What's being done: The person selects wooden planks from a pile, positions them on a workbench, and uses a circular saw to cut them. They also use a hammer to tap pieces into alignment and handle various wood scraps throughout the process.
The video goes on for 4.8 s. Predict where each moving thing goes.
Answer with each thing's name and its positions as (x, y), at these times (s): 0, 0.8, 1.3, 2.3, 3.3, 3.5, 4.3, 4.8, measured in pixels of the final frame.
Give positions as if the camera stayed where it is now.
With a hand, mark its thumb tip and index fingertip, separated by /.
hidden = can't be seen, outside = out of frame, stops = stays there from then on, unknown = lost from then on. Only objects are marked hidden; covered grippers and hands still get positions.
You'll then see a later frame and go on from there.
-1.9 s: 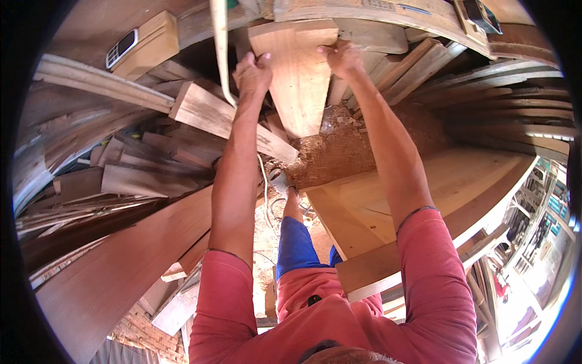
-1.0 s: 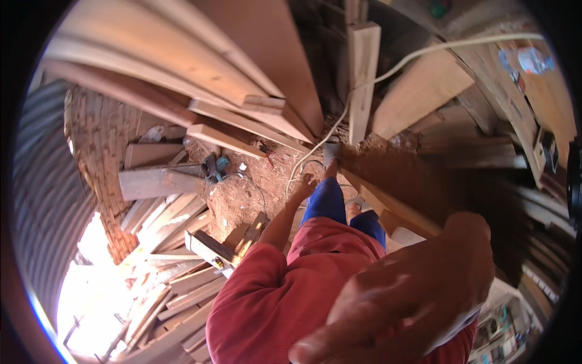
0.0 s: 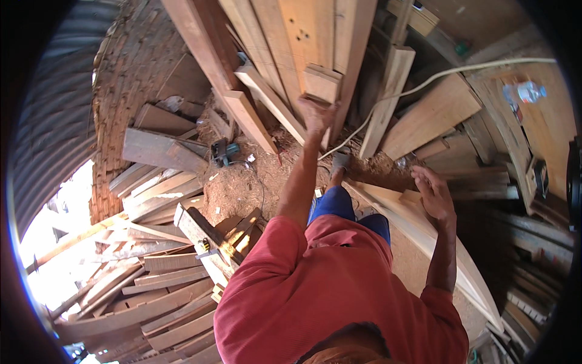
thick light wooden plank: (321, 89) (332, 123) (330, 130) (507, 113) (469, 129) (471, 124) (456, 106) (464, 109)
left hand: (339, 103)/(303, 94) (335, 138)/(330, 115) (327, 143)/(324, 131) (461, 131)/(457, 108) (440, 132)/(436, 113) (416, 147)/(413, 134) (413, 91)/(398, 79) (407, 69)/(395, 48)
right hand: (420, 179)/(418, 169) (417, 180)/(413, 171) (413, 180)/(408, 174) (460, 143)/(471, 125) (463, 132)/(473, 128) (473, 123)/(482, 119) (475, 104)/(482, 107) (477, 110)/(487, 115)

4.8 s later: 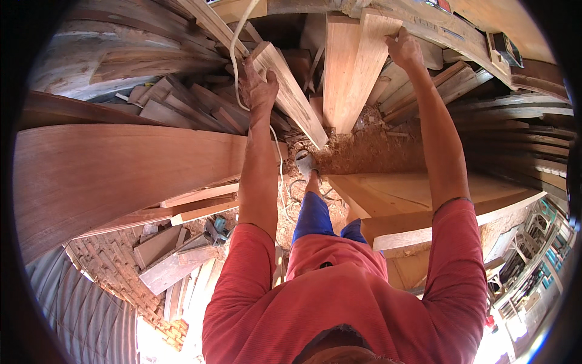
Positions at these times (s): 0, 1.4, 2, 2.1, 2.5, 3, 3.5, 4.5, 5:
grainy pale wooden plank: (289, 94) (351, 130) (356, 131) (357, 129) (346, 112) (348, 115) (328, 113) (336, 76) (340, 78)
white power cord: (235, 64) (388, 56) (353, 79) (346, 83) (277, 89) (290, 95) (297, 99) (317, 53) (326, 46)
left hand: (275, 69)/(246, 59) (368, 94)/(361, 87) (383, 59)/(368, 38) (375, 57)/(361, 51) (285, 82)/(280, 81) (306, 99)/(303, 90) (304, 112)/(303, 98) (329, 66)/(307, 57) (330, 57)/(324, 54)
right hand: (386, 38)/(400, 31) (375, 131)/(377, 112) (369, 141)/(373, 122) (372, 140)/(374, 119) (363, 115)/(360, 90) (366, 115)/(367, 96) (338, 117)/(339, 97) (397, 60)/(408, 44) (380, 54)/(387, 43)

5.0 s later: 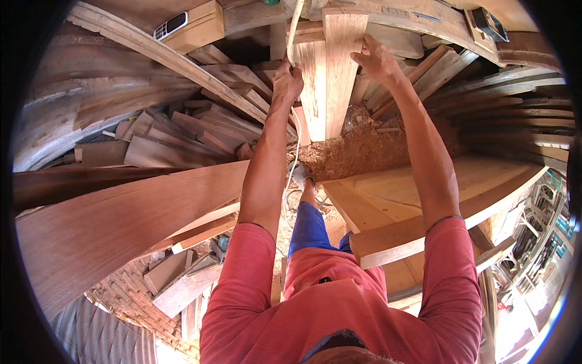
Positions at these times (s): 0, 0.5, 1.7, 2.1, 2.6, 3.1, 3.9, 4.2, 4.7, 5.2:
narrow pale wooden plank: (207, 219) (207, 219) (211, 246) (250, 241) (265, 200) (293, 272) (261, 261) (296, 257) (344, 149) (347, 126)
white power cord: (291, 56) (307, 77) stops
left hand: (300, 65)/(294, 63) (324, 146)/(308, 133) (217, 250)/(198, 252) (268, 248)/(243, 242) (268, 215)/(256, 200) (275, 281)/(278, 264) (213, 267)/(270, 247) (272, 234)/(322, 205) (291, 181)/(295, 179) (292, 195)/(291, 193)
right hand: (352, 53)/(358, 39) (362, 107)/(360, 88) (301, 195)/(290, 173) (270, 254)/(254, 234) (272, 216)/(261, 198) (334, 260)/(306, 235) (295, 270)/(251, 233) (307, 279)/(269, 251) (360, 149)/(356, 124) (367, 109)/(366, 88)

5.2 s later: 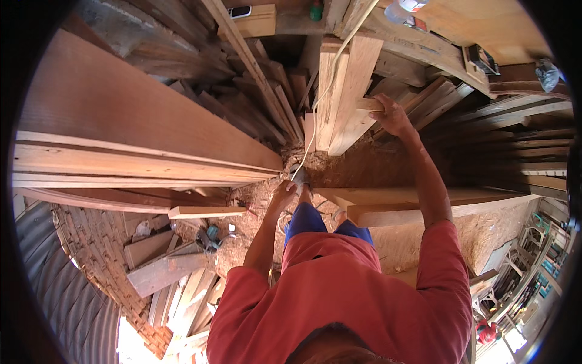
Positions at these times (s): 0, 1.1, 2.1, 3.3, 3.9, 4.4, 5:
narrow pale wooden plank: (355, 126) (342, 108) (352, 105) stops
short reddish wooden plank: (207, 212) (207, 212) (222, 217) (306, 159) (320, 143) (331, 116) (330, 113)
white power cord: (333, 71) (333, 71) (333, 71) (333, 71) (333, 71) (333, 71) (317, 66)
left hand: (295, 185)/(293, 184) (276, 204)/(274, 206) (229, 219)/(207, 215) (311, 161)/(281, 152) (328, 137)/(296, 137) (332, 102)/(306, 99) (320, 70)/(311, 70)
right hand: (373, 114)/(375, 98) (356, 68)/(373, 60) (379, 102)/(386, 89) (423, 186)/(428, 177) stops

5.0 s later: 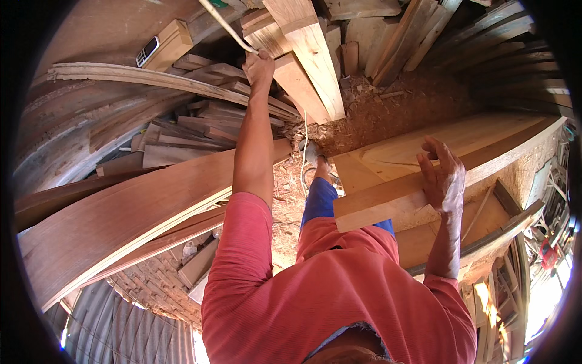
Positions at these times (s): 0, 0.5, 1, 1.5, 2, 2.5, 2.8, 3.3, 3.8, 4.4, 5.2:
white power cord: (253, 50) (252, 62) (256, 53) stops
left hand: (264, 49)/(257, 53) (259, 61)/(256, 63) (266, 69)/(252, 86) (288, 66)/(269, 69) (291, 67)/(278, 65) (285, 71)/(274, 70) (289, 117)/(282, 120) (320, 194)/(315, 189) (324, 187)/(327, 187) (291, 122)/(275, 109) (358, 42)/(354, 10)
right hand: (423, 157)/(430, 139) (423, 156)/(430, 140) (422, 156)/(428, 141) (409, 130)/(415, 107) (306, 39)/(322, 34) (305, 44)/(321, 45) (387, 71)/(389, 52) (459, 125)/(466, 115) (461, 123)/(464, 113) (472, 119)/(474, 113) (459, 127)/(463, 118)

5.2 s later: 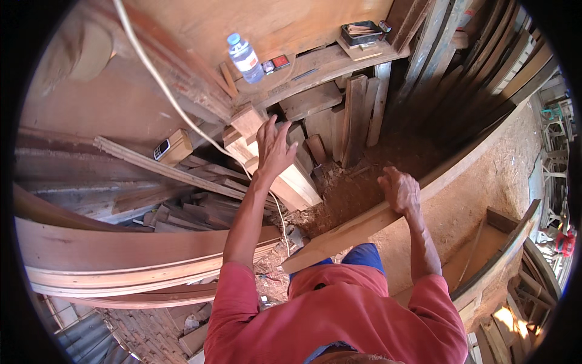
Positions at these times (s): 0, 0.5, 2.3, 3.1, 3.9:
weathered grey plank: (378, 102) (378, 102) (385, 133) (380, 108) (382, 87)
brown wooden plank: (356, 118) (356, 118) (356, 118) (356, 118) (357, 131)
left hand: (293, 143)/(285, 122) (292, 100)/(287, 74) (291, 99)/(290, 75) (290, 99)/(291, 75) (291, 93)/(291, 73)
right hand: (381, 180)/(387, 172) (391, 135)/(392, 125) (400, 105)/(398, 106) (374, 92)/(371, 76) (368, 108)/(361, 95)

